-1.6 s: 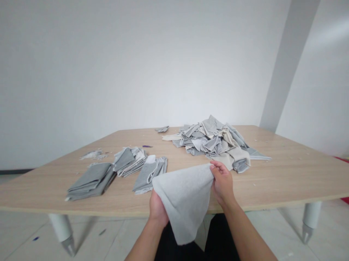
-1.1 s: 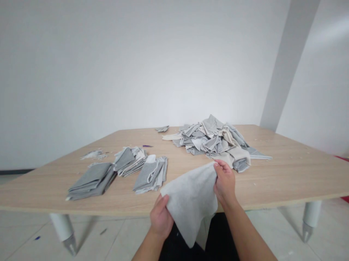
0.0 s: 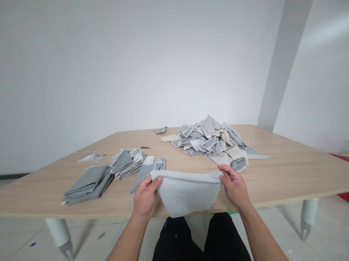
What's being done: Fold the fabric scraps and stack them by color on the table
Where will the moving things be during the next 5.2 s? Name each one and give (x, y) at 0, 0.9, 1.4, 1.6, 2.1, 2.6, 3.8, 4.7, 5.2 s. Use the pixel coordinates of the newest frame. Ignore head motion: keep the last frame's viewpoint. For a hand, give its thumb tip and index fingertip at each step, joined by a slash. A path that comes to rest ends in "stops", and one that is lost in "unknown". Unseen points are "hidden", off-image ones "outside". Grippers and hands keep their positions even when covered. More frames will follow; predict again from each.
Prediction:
light gray fabric scrap: (187, 191) (191, 190) (193, 187) (193, 183) (195, 189) (193, 193) (190, 199) (189, 203) (190, 199)
left hand: (163, 178)/(163, 174) (167, 179)/(164, 166) (164, 176)/(163, 169) (162, 175)/(161, 168) (163, 175)/(163, 166) (163, 177)/(163, 171) stops
right hand: (220, 175)/(220, 167) (223, 174)/(223, 170) (229, 176)/(229, 172) (232, 178)/(232, 174) (234, 180)/(235, 176) (234, 179)/(235, 177) (216, 184)/(216, 174) (215, 192)/(210, 194) (217, 185)/(215, 186)

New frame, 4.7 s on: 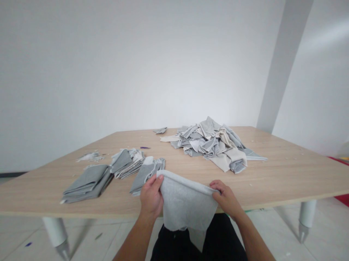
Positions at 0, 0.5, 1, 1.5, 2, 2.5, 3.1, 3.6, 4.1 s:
light gray fabric scrap: (188, 203) (189, 199) (193, 197) (194, 200) (195, 199) (196, 193) (194, 190) (193, 190) (193, 185)
left hand: (164, 176)/(164, 173) (163, 176)/(163, 173) (166, 175)/(165, 173) (170, 173)/(170, 177) (173, 174)/(174, 175) (178, 180)/(179, 168) (177, 177)/(177, 167) (181, 184)/(185, 179) (186, 196)/(186, 185)
right hand: (214, 193)/(209, 194) (216, 186)/(214, 187) (218, 177)/(220, 182) (218, 174)/(217, 180) (216, 174)/(215, 177) (213, 174)/(213, 174) (212, 176)/(213, 173) (204, 189)/(205, 182) (203, 197)/(201, 189)

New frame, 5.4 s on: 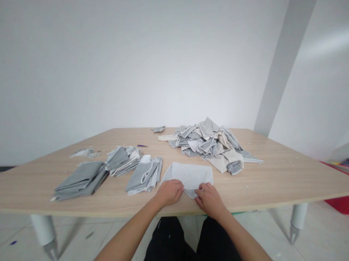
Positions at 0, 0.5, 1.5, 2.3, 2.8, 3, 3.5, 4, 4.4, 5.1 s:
light gray fabric scrap: (190, 178) (191, 179) (190, 181) (190, 182) (188, 183) (188, 185) (185, 187) stops
left hand: (183, 189)/(182, 192) (180, 189)/(184, 187) (183, 190)/(184, 189) (173, 184)/(175, 184) (166, 182)/(169, 182) (165, 187)/(169, 187) (161, 180)/(165, 177) (161, 193)/(165, 191) (167, 174)/(168, 177) (171, 175)/(170, 176)
right hand: (197, 199)/(196, 196) (202, 201)/(200, 201) (202, 202)/(200, 202) (199, 198)/(198, 196) (203, 199)/(200, 199) (206, 201)/(203, 200) (207, 201)/(205, 202) (204, 193)/(206, 198) (207, 175)/(208, 178) (207, 177)/(208, 180)

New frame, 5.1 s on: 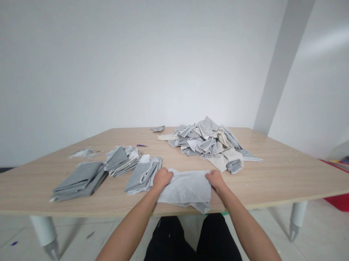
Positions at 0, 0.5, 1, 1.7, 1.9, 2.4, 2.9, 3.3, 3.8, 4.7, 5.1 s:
light gray fabric scrap: (186, 188) (186, 189) (186, 190) (188, 188) (187, 179) (187, 174) (181, 173) stops
left hand: (170, 174)/(169, 175) (169, 174)/(170, 170) (169, 176)/(169, 171) (185, 184)/(185, 177) (185, 177)/(184, 171) (187, 176)/(190, 175) (195, 181)/(195, 183) (194, 178)/(194, 183) (194, 179)/(193, 184) (196, 185)/(198, 179) (197, 182)/(197, 184)
right hand: (207, 176)/(207, 179) (203, 176)/(204, 178) (205, 181)/(210, 175) (193, 187)/(196, 180) (192, 190)/(195, 181) (197, 191)/(196, 186) (200, 191)/(198, 191) (200, 191)/(199, 187) (199, 192)/(195, 183) (202, 194)/(199, 191) (202, 192)/(200, 190)

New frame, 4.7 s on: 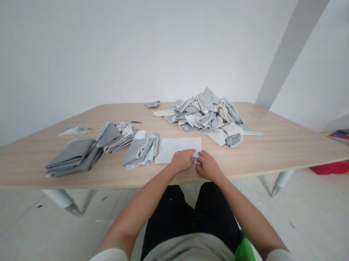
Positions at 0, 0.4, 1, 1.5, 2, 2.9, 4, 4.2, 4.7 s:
left hand: (194, 159)/(196, 154) (195, 156)/(195, 158) (195, 162)/(195, 162) (193, 164)/(194, 162) (171, 162)/(175, 159) (163, 167)/(167, 162) (170, 146)/(173, 143) (170, 147)/(169, 141) (169, 143)/(167, 141)
right hand: (199, 166)/(197, 164) (199, 165)/(197, 164) (200, 165)/(197, 157) (200, 164)/(198, 163) (203, 163)/(202, 161) (207, 163)/(205, 161) (192, 150)/(196, 145) (193, 146)/(196, 141) (187, 153)/(191, 149)

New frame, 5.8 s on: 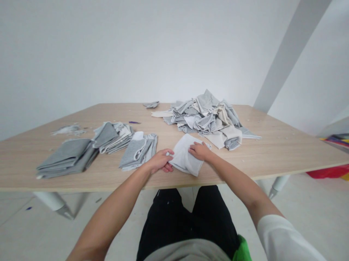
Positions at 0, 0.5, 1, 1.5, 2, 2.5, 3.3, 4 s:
light gray fabric scrap: (187, 154) (187, 155) (186, 155) (183, 156) (182, 157) (181, 158) (181, 158) (182, 154)
left hand: (174, 158)/(175, 155) (168, 170)/(175, 163) (169, 166)/(173, 165) (171, 167)/(173, 167) (167, 166)/(169, 166) (168, 162)/(168, 162) (164, 158)/(165, 159) (169, 142)/(166, 139)
right hand: (189, 151)/(191, 152) (192, 156)/(191, 152) (190, 195)/(186, 173) (186, 184)/(185, 174) (196, 176)/(192, 171) (194, 176)/(192, 163) (195, 176)/(193, 173) (197, 148)/(199, 148)

